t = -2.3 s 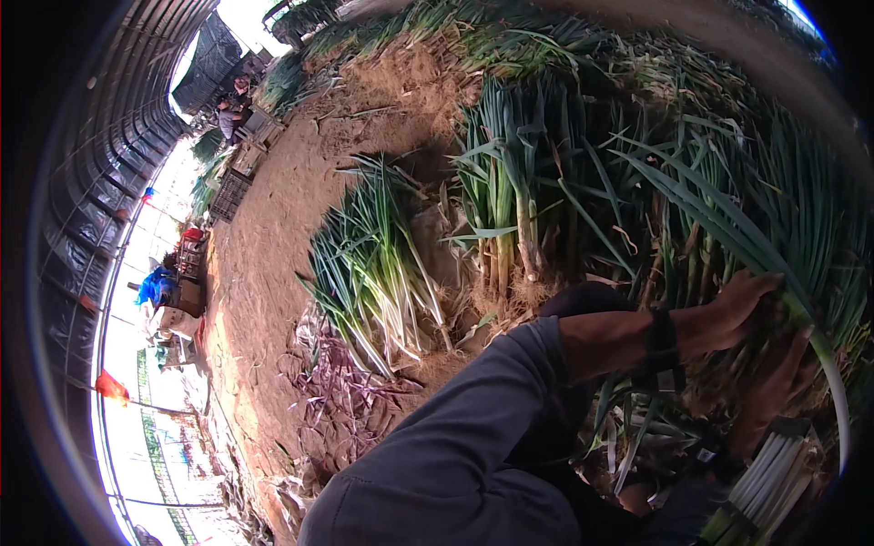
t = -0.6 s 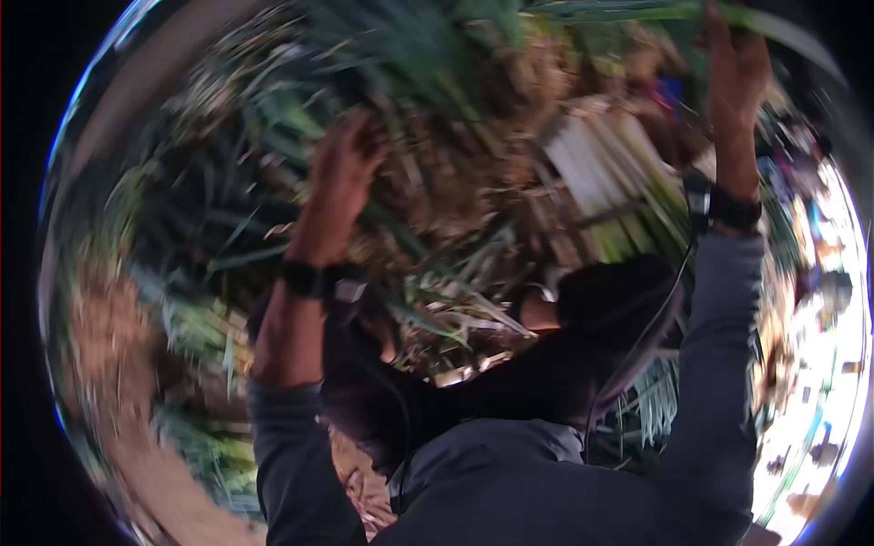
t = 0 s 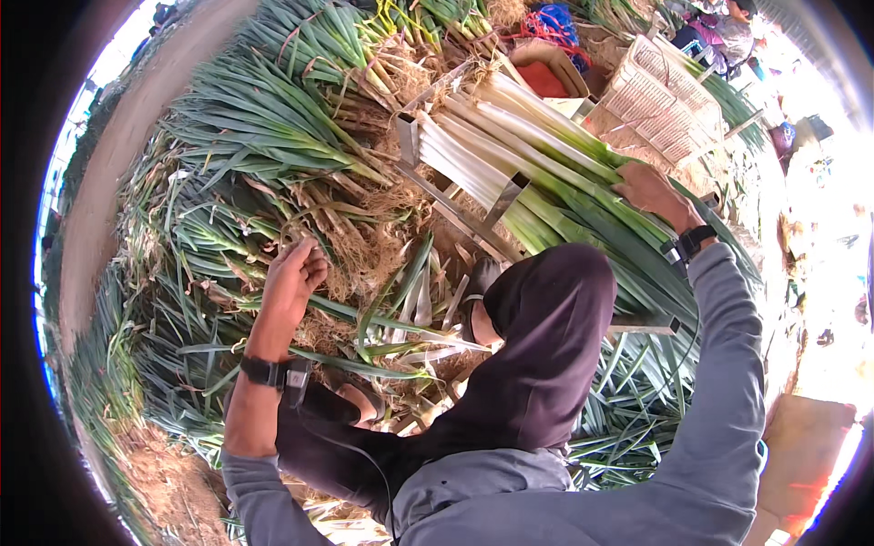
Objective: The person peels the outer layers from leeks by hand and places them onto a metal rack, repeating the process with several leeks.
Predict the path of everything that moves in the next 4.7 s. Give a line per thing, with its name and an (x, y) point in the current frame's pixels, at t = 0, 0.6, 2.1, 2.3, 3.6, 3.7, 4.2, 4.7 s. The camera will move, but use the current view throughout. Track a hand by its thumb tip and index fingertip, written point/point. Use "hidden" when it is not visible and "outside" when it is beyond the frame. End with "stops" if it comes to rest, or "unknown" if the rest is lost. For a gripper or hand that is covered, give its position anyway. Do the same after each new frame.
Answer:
long leek with white stalk: (615, 177) (577, 160) hidden hidden hidden hidden hidden hidden
long leek with green leaves: hidden hidden (332, 180) (323, 187) (194, 308) (197, 306) (192, 332) (186, 319)
left hand: (304, 240)/(312, 243) (313, 245)/(322, 246) (216, 314)/(226, 311) (227, 294)/(240, 289) (158, 295)/(166, 278) (157, 299)/(165, 279) (144, 308)/(154, 286) (141, 314)/(158, 296)
right hand: (617, 184)/(621, 174) (572, 166)/(577, 168) (356, 205)/(362, 203) (339, 237)/(348, 237) (260, 338)/(257, 320) (233, 323)/(233, 303) (224, 343)/(222, 332) (222, 332)/(219, 316)

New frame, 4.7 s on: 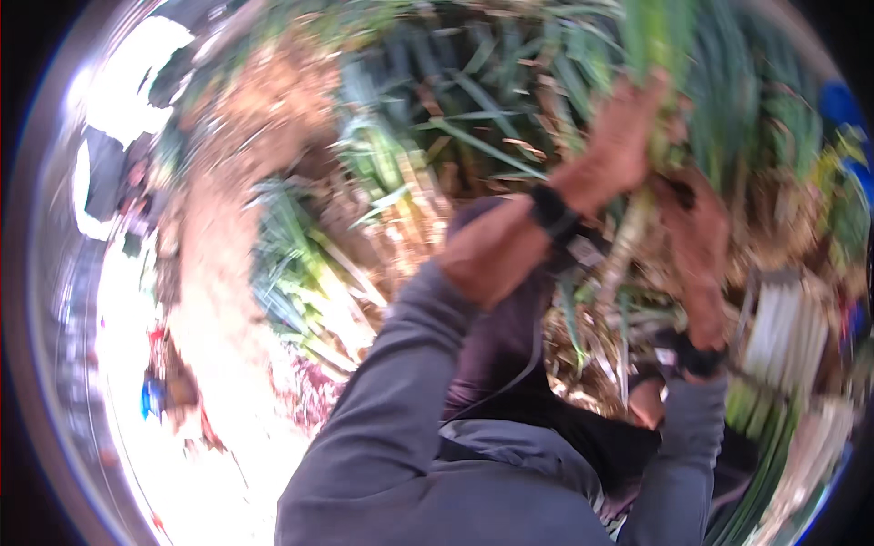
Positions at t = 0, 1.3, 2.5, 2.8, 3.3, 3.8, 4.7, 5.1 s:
long leek with green leaves: (658, 136) (630, 130) (629, 114) (617, 117) (633, 123) (647, 129) (647, 129) (595, 95)
left hand: (657, 71)/(664, 89) (589, 38)/(639, 58) (634, 61)/(626, 55) (632, 53)/(630, 47) (637, 56)/(636, 47) (655, 82)/(652, 63) (640, 80)/(643, 71) (556, 35)/(580, 43)
right hand: (654, 188)/(664, 177) (660, 258)/(663, 248) (687, 254)/(691, 244) (653, 300)/(658, 290) (645, 225)/(645, 218) (648, 177)/(660, 163) (672, 183)/(678, 176) (683, 250)/(681, 224)

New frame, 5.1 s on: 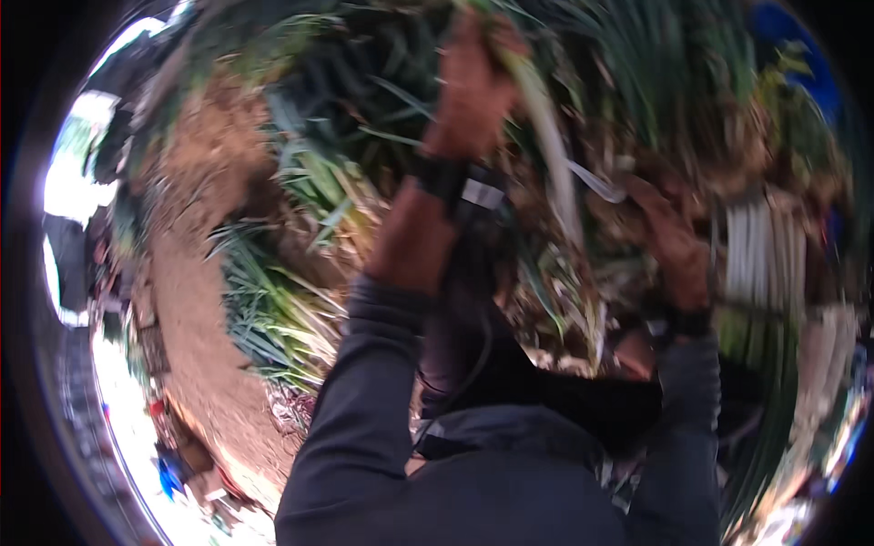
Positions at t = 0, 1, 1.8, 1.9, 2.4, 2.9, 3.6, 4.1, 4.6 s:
long leek with green leaves: (516, 66) (540, 81) (544, 101) (546, 102) (539, 70) (537, 68) (596, 103) (598, 121) (564, 96)
left hand: (466, 15)/(492, 18) outside outside outside outside (489, 5)/(503, 4) (592, 39)/(592, 33) (566, 41)/(589, 44) (523, 20)/(551, 23)
right hand: (640, 202)/(631, 176) (605, 291)/(605, 281) (593, 246)/(594, 237) (591, 252)/(591, 243) (599, 229)/(612, 205) (612, 256)/(612, 247) (611, 123)/(612, 121) (618, 146)/(614, 146) (618, 194)/(613, 204)

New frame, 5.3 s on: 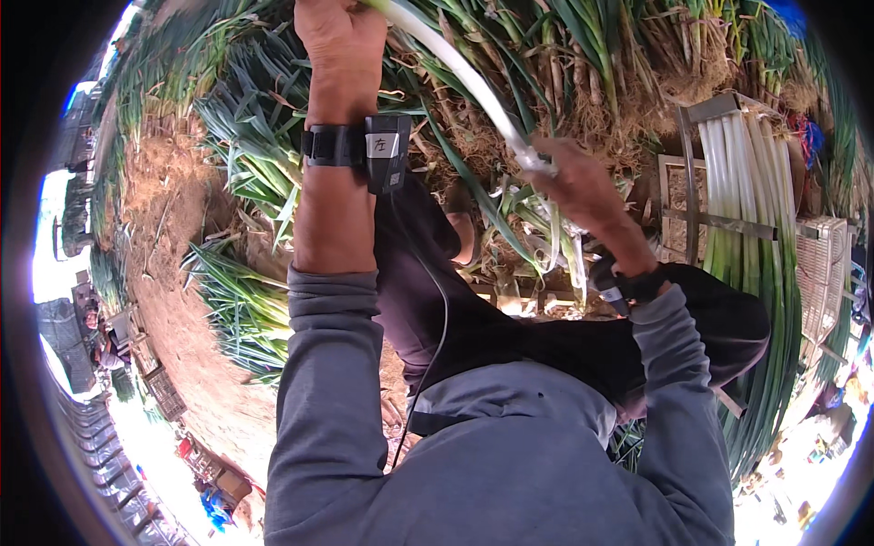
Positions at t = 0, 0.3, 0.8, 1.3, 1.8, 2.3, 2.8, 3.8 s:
long leek with green leaves: (407, 19) (409, 17) (413, 20) (400, 17) (341, 21) (380, 9) outside hidden
left hand: outside outside outside outside outside outside outside (624, 49)/(632, 49)
right hand: (538, 170)/(538, 149) (534, 178)/(529, 160) (575, 193)/(578, 192) (540, 174)/(535, 156) (540, 170)/(532, 159) (570, 147)/(568, 145) (578, 189)/(569, 172) unknown

